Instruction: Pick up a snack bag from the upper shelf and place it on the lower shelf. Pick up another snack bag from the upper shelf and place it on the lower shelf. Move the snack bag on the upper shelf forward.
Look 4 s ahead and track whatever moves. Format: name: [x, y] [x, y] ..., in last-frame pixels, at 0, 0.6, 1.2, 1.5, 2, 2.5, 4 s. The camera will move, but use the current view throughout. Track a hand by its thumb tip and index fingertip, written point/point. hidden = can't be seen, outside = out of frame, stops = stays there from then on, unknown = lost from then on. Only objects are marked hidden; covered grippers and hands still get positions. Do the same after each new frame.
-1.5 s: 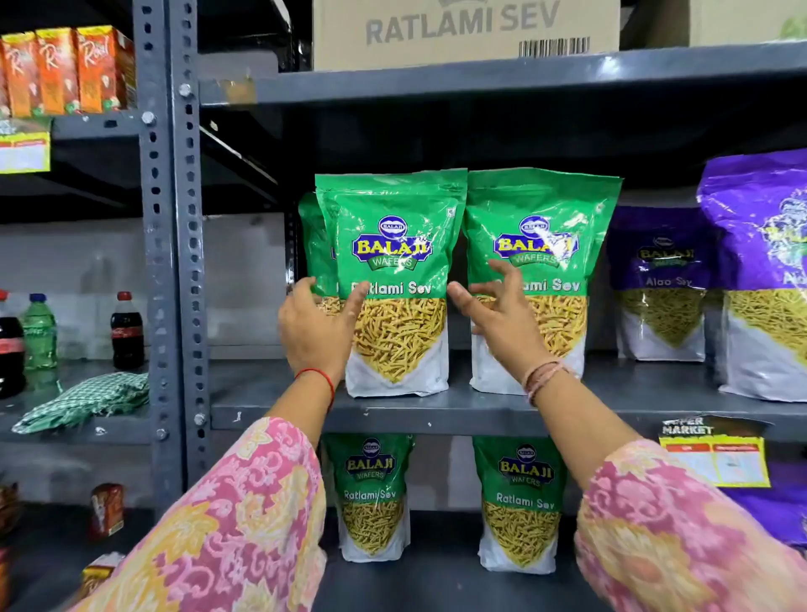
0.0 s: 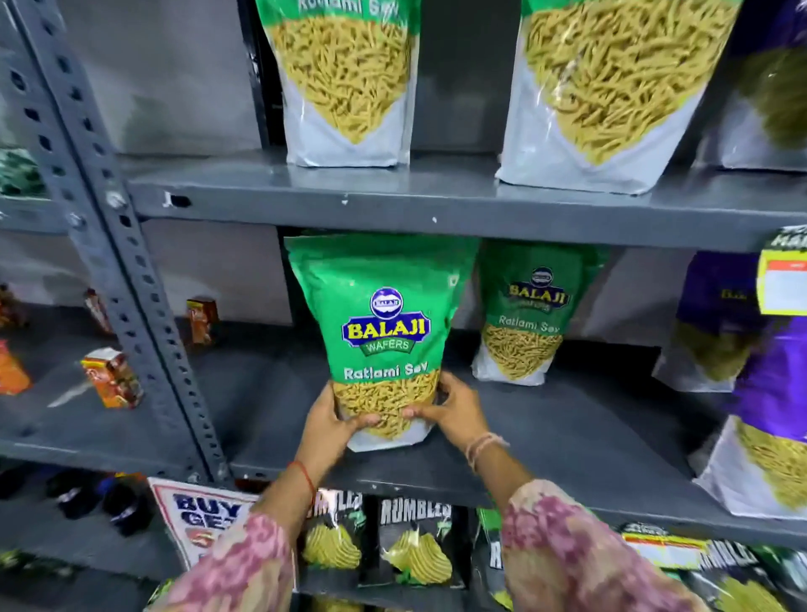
green Balaji Ratlami Sev bag: [612, 63] [612, 63] outside outside [565, 374] [519, 360] [525, 363]
green Balaji Ratlami Sev bag: [347, 57] [347, 57] [347, 57] [347, 57] [347, 57] [347, 57] outside
left hand: [387, 419]/[361, 382] [353, 391]/[319, 374] [576, 109]/[532, 93] [592, 107]/[568, 89] [549, 493]/[522, 430] [499, 430]/[487, 391] [279, 107]/[275, 58]
right hand: [399, 415]/[410, 382] [395, 394]/[455, 356] [605, 116]/[630, 105] [625, 107]/[645, 101] [577, 504]/[610, 431] [514, 437]/[540, 408] [318, 94]/[377, 101]

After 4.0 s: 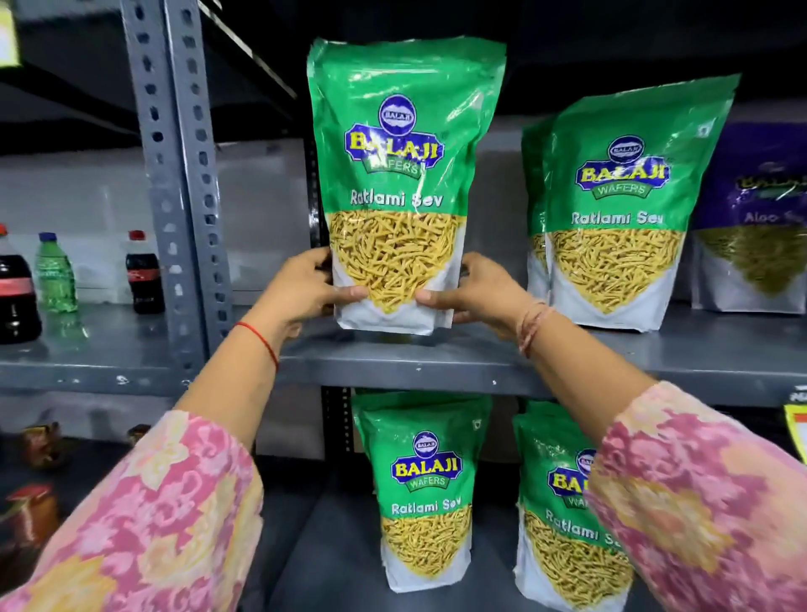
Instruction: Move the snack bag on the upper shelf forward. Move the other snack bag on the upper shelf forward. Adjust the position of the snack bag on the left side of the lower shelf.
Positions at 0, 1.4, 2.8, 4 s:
green Balaji Ratlami Sev bag: [425, 490] [425, 490] [422, 474] [365, 501]
green Balaji Ratlami Sev bag: [397, 189] [388, 210] hidden hidden
green Balaji Ratlami Sev bag: [620, 211] [630, 187] hidden [635, 309]
left hand: [365, 297]/[360, 261] [601, 300]/[588, 275] [414, 568]/[392, 533] [532, 608]/[491, 544]
right hand: [403, 295]/[433, 283] [658, 285]/[652, 276] [448, 578]/[450, 525] [586, 607]/[648, 573]

